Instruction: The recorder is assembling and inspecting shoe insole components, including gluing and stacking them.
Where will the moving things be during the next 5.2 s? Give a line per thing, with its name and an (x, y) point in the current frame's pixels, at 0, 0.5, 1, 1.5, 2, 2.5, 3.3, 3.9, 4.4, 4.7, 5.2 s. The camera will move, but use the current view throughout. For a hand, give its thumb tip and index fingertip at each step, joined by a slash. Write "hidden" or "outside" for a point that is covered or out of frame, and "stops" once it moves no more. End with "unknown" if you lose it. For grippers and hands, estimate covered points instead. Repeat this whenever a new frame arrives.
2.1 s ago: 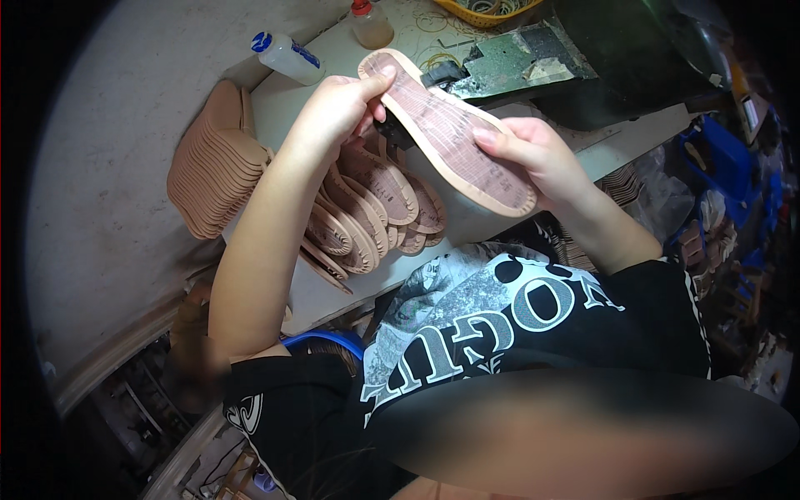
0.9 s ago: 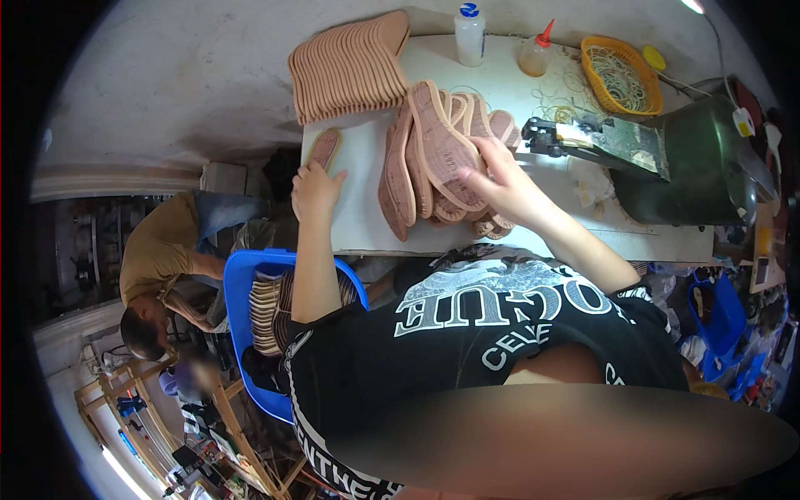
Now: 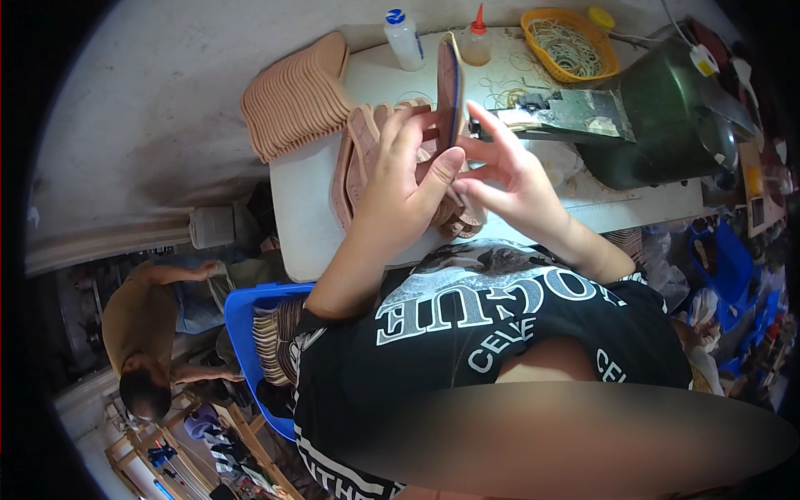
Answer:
pink insole with tan edging: (451, 115) (459, 162) (483, 145) (499, 133) (502, 119) (485, 107) (458, 106) (473, 164) (508, 156) (510, 140) (507, 114)
left hand: (457, 152)/(441, 120) (476, 131)/(462, 111) (502, 132)/(480, 108) (485, 81)/(471, 81) (490, 74)/(473, 80) (479, 125)/(479, 97) (474, 116)/(457, 111) (495, 118)/(470, 131) (496, 114)/(475, 127) (493, 102)/(473, 116) (479, 72)/(443, 84)
right hand: (458, 196)/(463, 115) (525, 173)/(483, 146) (494, 169)/(487, 180) (520, 172)/(500, 169) (509, 182)/(490, 181) (500, 143)/(478, 148) (512, 124)/(483, 137) (515, 114)/(498, 117) (503, 136)/(493, 138) (513, 171)/(501, 173) (514, 155)/(491, 159)

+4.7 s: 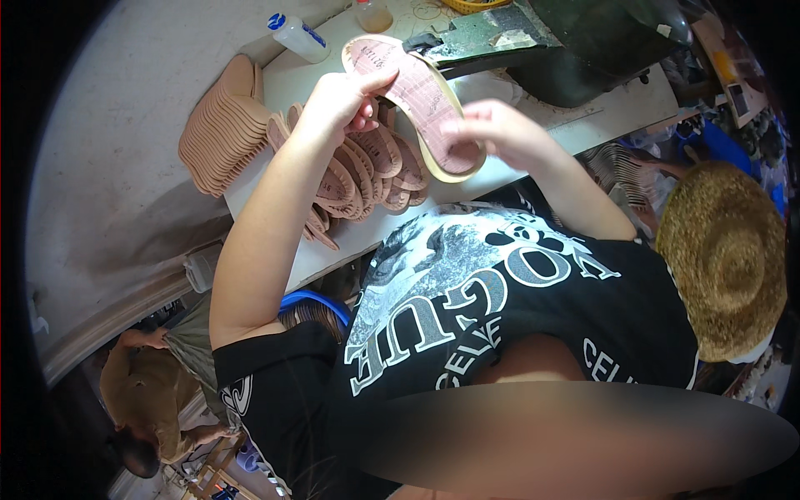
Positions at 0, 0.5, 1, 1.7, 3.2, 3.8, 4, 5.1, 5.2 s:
pink insole with tan edging: (419, 102) (406, 82) (386, 84) (361, 116) (404, 111) (360, 202) (365, 218) (348, 169) (345, 171)
left hand: (398, 71)/(386, 93) (376, 48)/(351, 75) (384, 90)/(375, 69) (389, 102)/(374, 111) (367, 52)/(360, 82) (342, 238)/(273, 206) (343, 258)/(281, 226) (373, 187)/(330, 173) (374, 188)/(332, 171)
right hand: (445, 133)/(436, 139) (434, 116)/(414, 129) (412, 89)/(395, 113) (419, 85)/(404, 109) (424, 107)/(408, 131) (412, 242)/(405, 219) (421, 239)/(407, 222) (375, 178)/(360, 104) (375, 182)/(354, 108)

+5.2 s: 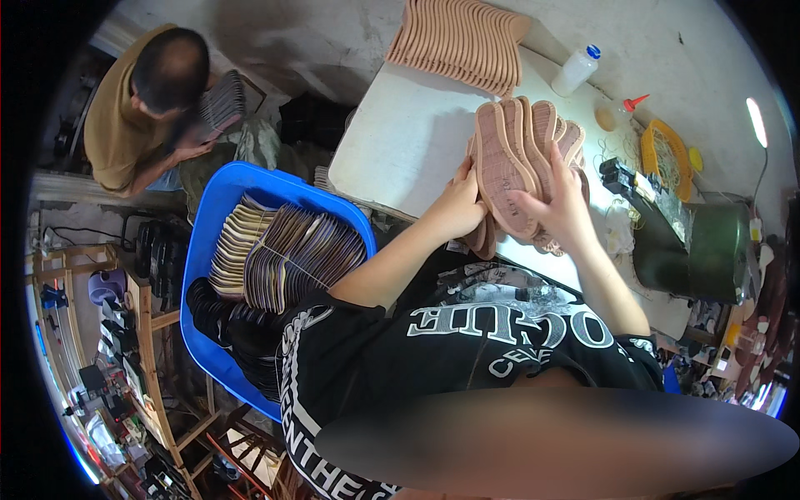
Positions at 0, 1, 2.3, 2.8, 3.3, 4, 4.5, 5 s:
batch of tan-edged insoles: (528, 175) (530, 169) (499, 169) (497, 169) (484, 165) (482, 164) (471, 164) (468, 169)
left hand: (491, 197)/(476, 153) (476, 202)/(461, 147) (456, 144)/(404, 110) (461, 149)/(419, 111) (442, 130)/(408, 107) (484, 132)/(439, 103) (466, 116)/(452, 95) (469, 158)/(481, 152)
right hand: (517, 200)/(554, 147) (559, 187)/(580, 139) (426, 220)/(449, 162) (505, 183)/(530, 148) (489, 168)/(497, 147) (466, 171)/(465, 165) (450, 193)/(475, 179) (531, 206)/(565, 179)

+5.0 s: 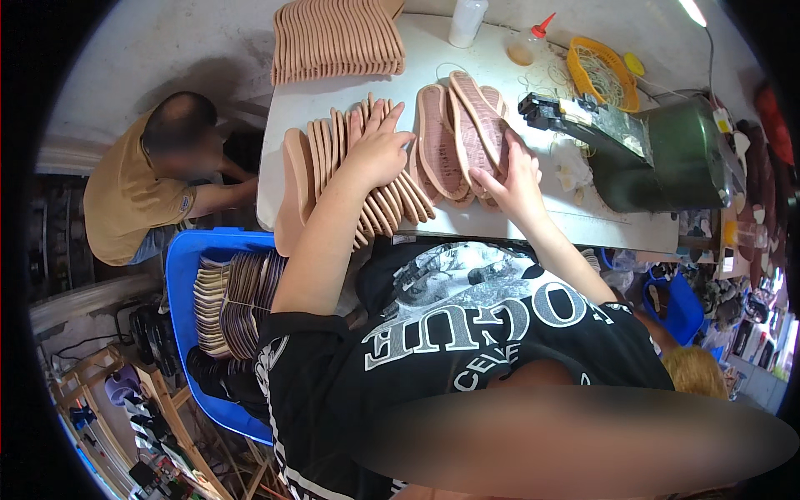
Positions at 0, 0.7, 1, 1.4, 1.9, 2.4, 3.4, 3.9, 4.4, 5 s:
batch of tan-edged insoles: (400, 160) (402, 161) (400, 159) (395, 157) (396, 159) (385, 165) (389, 166) (387, 167) (394, 167) (402, 133)
left hand: (397, 149)/(409, 138) (402, 151)/(408, 141) (406, 150)/(407, 142) (405, 138)/(413, 112) (417, 124)/(405, 92) (433, 123)/(423, 95) (420, 145)/(417, 126) (304, 171)/(300, 192) (319, 154)/(324, 161) (329, 181)/(284, 125)
right hand: (475, 176)/(503, 136) (448, 173)/(475, 133) (439, 152)/(461, 116) (424, 158)/(450, 111) (422, 173)/(451, 134) (410, 173)/(438, 123) (450, 144)/(463, 124) (438, 143)/(454, 147) (435, 137)/(451, 144) (470, 145)/(484, 105)

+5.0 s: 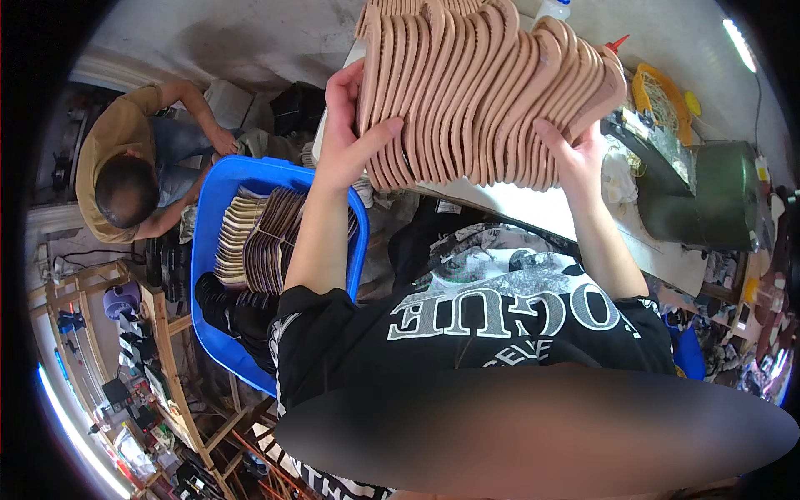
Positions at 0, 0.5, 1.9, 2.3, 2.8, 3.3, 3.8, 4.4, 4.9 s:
batch of tan-edged insoles: (475, 100) (503, 143) (486, 132) (486, 128) (483, 116) (484, 123) (488, 129) (485, 135) (491, 137)
left hand: (397, 125)/(363, 67) (448, 160)/(414, 97) (407, 126)/(391, 107) (410, 135)/(395, 110) (410, 139)/(398, 110) (415, 142)/(401, 112) (422, 134)/(400, 112) (427, 131)/(407, 107) (419, 137)/(403, 106)
right hand: (535, 128)/(552, 96) (522, 163)/(535, 140) (495, 107)/(516, 83) (494, 106)/(506, 94) (493, 136)/(505, 84) (496, 136)/(514, 90) (482, 167)/(488, 137) (491, 159)/(490, 142) (435, 160)/(437, 150)

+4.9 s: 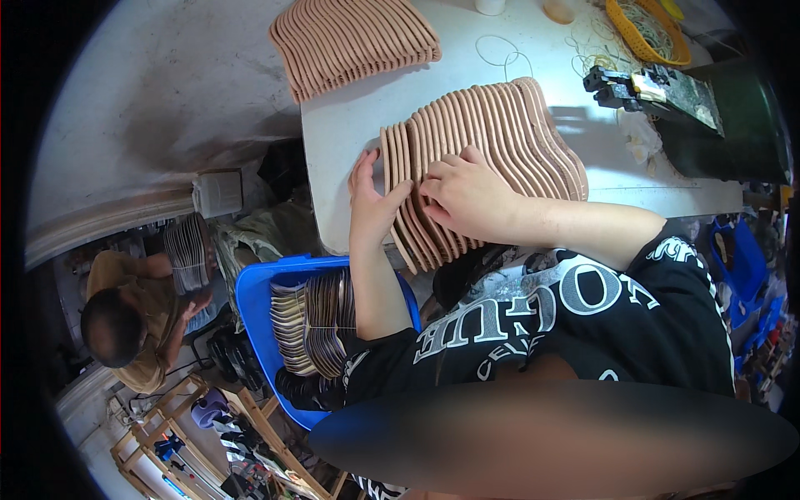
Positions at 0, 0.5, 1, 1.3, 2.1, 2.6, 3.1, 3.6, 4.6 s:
batch of tan-edged insoles: (481, 169) (482, 165) (486, 140) stops
pink insole with tan edging: (418, 187) (415, 188) (442, 157) (448, 165) (505, 146) (512, 138) (474, 140) (517, 149) (577, 118)
left hand: (405, 183)/(373, 152) (401, 180)/(383, 155) (383, 159)/(369, 141) (459, 162)/(458, 130) (513, 154)/(508, 140) (528, 142)/(517, 136) (473, 130)/(466, 101) (522, 165)/(512, 134) (564, 58)/(538, 63)
right hand: (433, 211)/(430, 196) (417, 209)/(431, 202) (484, 188)/(485, 185) (502, 203)/(504, 191) (535, 161)/(544, 157) (536, 155)/(544, 151) (551, 200)/(564, 178) (546, 174)/(561, 169) (603, 157)/(581, 144)

